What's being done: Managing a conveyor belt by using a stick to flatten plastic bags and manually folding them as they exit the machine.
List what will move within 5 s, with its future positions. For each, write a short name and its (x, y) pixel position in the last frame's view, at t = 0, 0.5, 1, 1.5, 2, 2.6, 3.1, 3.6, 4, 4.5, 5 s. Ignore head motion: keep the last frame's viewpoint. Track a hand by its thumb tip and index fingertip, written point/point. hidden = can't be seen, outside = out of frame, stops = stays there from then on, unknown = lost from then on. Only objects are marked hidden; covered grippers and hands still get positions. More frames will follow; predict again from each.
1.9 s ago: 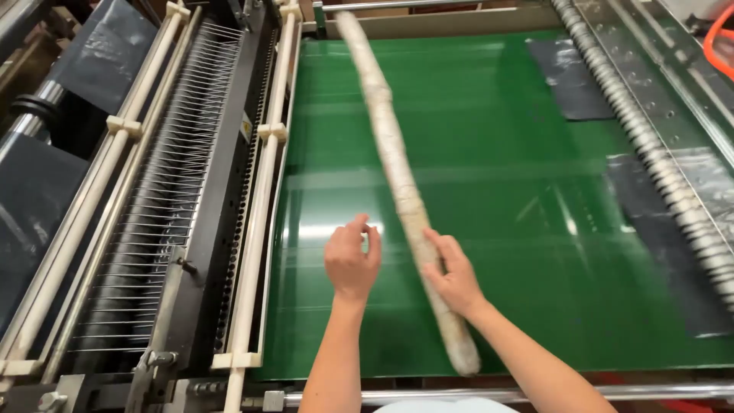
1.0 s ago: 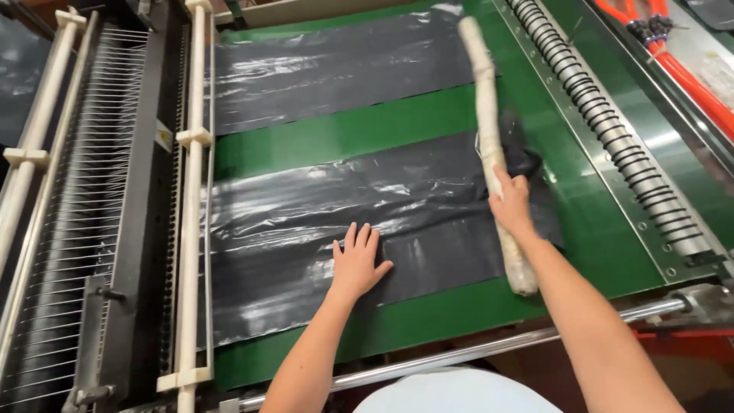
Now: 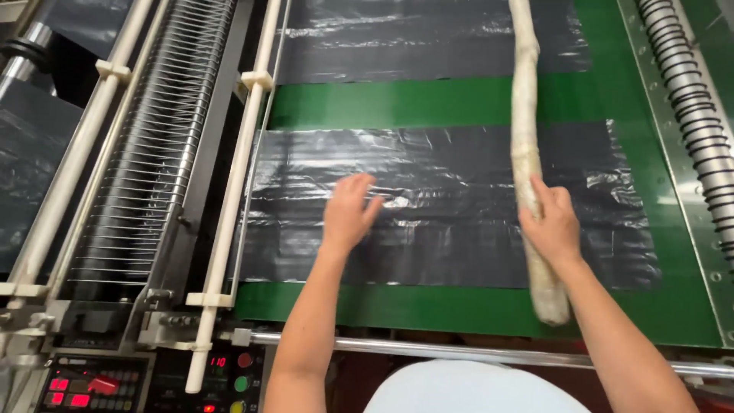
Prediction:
long white wrapped stick: (525, 143) (297, 139) (479, 152) (577, 164) (360, 133) (408, 156) (569, 164) (397, 153) (280, 175) (547, 165) (496, 143)
left hand: (379, 199)/(373, 179) (295, 203)/(289, 163) (375, 201)/(362, 179) (400, 220)/(386, 193) (314, 180)/(296, 159) (347, 190)/(337, 169) (401, 233)/(388, 203) (333, 185)/(316, 162) (275, 180)/(255, 174) (390, 230)/(379, 200) (373, 203)/(358, 173)
right hand: (526, 213)/(533, 178) (340, 248)/(331, 209) (478, 212)/(481, 190) (568, 206)/(576, 174) (387, 229)/(381, 190) (426, 219)/(422, 192) (556, 214)/(567, 185) (421, 236)/(415, 199) (358, 270)/(335, 241) (541, 217)/(550, 187) (495, 215)/(501, 180)

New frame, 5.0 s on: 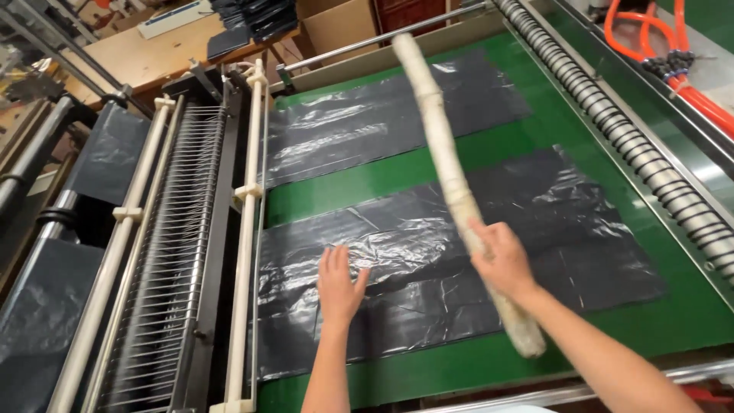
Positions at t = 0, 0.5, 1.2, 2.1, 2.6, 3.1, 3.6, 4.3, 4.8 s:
long white wrapped stick: (456, 193) (266, 274) (538, 205) (253, 275) (413, 222) (516, 189) (299, 263) (423, 220) (514, 202)
left hand: (365, 271)/(345, 248) (265, 275)/(241, 272) (392, 294)/(373, 268) (290, 269)/(261, 266) (354, 271)/(334, 253) (387, 289)/(371, 266) (295, 268)/(274, 260) (355, 276)/(336, 256) (387, 299)/(374, 275)
right hand: (477, 254)/(470, 222) (362, 339)/(332, 324) (544, 244)/(542, 216) (359, 345)/(330, 332) (451, 275)/(444, 255) (523, 240)/(520, 210) (377, 327)/(350, 302) (451, 269)/(444, 249) (522, 243)/(518, 213)

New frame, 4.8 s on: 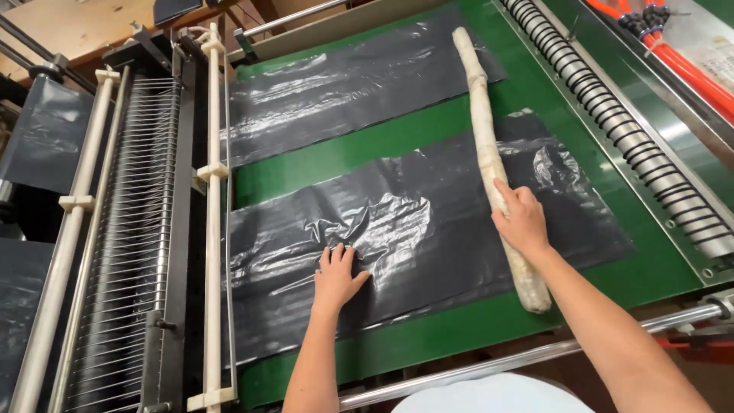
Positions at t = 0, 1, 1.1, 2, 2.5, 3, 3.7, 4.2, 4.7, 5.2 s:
long white wrapped stick: (491, 170) (287, 231) (364, 206) (433, 159) (213, 304) (469, 166) (320, 188) (227, 252) (480, 160) (440, 161)
left hand: (367, 275)/(353, 252) (308, 259)/(279, 242) (322, 256)/(295, 240) (314, 248)/(303, 234) (271, 245)/(268, 242) (348, 262)/(328, 243) (294, 241)/(268, 228) (278, 244)/(255, 238) (365, 263)/(343, 238) (350, 257)/(337, 234)
right hand: (499, 211)/(495, 181) (376, 297)/(348, 275) (409, 262)/(401, 239) (457, 222)/(448, 193) (341, 335)/(304, 333) (481, 209)/(477, 184) (379, 271)/(362, 240) (349, 317)/(319, 298) (491, 198)/(485, 170) (452, 209)/(449, 174)

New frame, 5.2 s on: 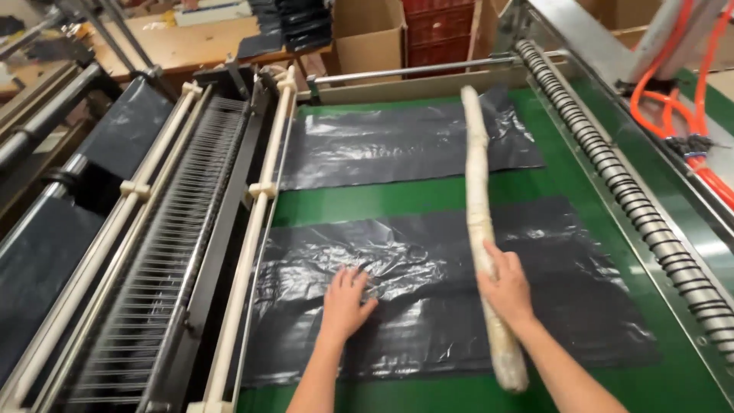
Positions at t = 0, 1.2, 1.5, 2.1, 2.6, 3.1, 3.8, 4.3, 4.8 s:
long white wrapped stick: (479, 229) (440, 234) (445, 221) (444, 228) (375, 251) (307, 269) (537, 237) (514, 240) (377, 232)
left hand: (373, 301)/(366, 276) (345, 279)/(332, 260) (354, 279)/(345, 259) (349, 278)/(338, 258) (317, 274)/(304, 261) (292, 279)/(291, 269) (411, 344)/(403, 321) (413, 348)/(402, 331) (344, 274)/(331, 259)
right hand: (483, 277)/(486, 243) (459, 306)/(455, 273) (466, 312)/(466, 279) (461, 312)/(463, 277) (412, 341)/(405, 309) (354, 344)/(339, 315) (536, 279)/(540, 251) (525, 287)/(521, 260) (418, 318)/(408, 283)

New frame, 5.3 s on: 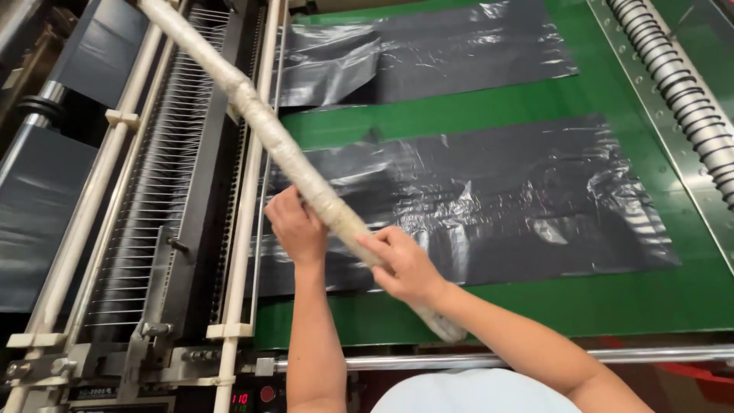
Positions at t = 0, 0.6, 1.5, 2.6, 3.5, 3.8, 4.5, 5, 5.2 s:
long white wrapped stick: (298, 170) (560, 157) (288, 180) (560, 149) (421, 167) (558, 158) (506, 140) (298, 166) (406, 162)
left hand: (306, 207)/(299, 190) (399, 247)/(386, 221) (305, 198)/(279, 189) (382, 226)/(368, 202) (354, 209)/(336, 189) (394, 238)/(381, 211) (403, 230)/(394, 199) (319, 203)/(296, 185) (359, 212)/(341, 188)
right hand: (373, 266)/(354, 238) (552, 204)/(560, 175) (381, 276)/(358, 248) (557, 197)/(561, 165) (447, 227)/(441, 204) (560, 204)/(561, 176) (521, 213)/(523, 169) (391, 264)/(370, 234) (440, 231)/(433, 203)

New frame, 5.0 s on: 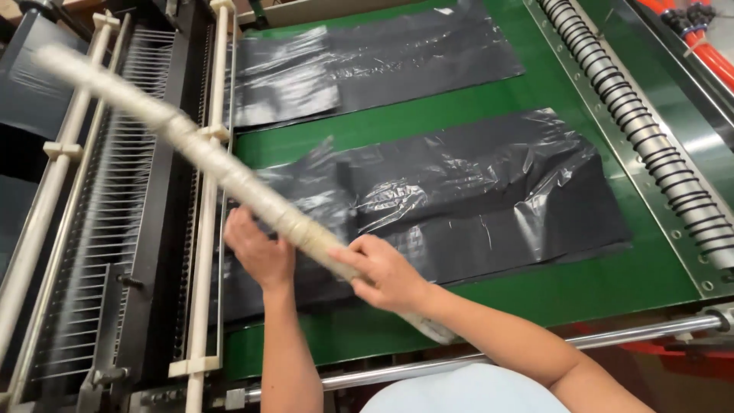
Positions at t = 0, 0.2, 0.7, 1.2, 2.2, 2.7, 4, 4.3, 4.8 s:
long white wrapped stick: (247, 189) (363, 173) (502, 153) (405, 156) (513, 152) (422, 143) (509, 155) (488, 144) (231, 201)
left hand: (277, 223)/(249, 207) (321, 227)/(300, 205) (384, 263)/(370, 230) (333, 219)/(308, 192) (371, 250)/(351, 222) (343, 223)/(321, 198) (369, 255)/(354, 228) (361, 242)/(344, 214) (264, 234)/(244, 222)
right hand: (353, 279)/(328, 251) (403, 238)/(392, 212) (520, 207)/(514, 177) (434, 225)/(427, 186) (521, 198)/(517, 171) (447, 216)/(440, 183) (518, 201)/(516, 174) (497, 199)/(498, 164) (345, 301)/(321, 271)

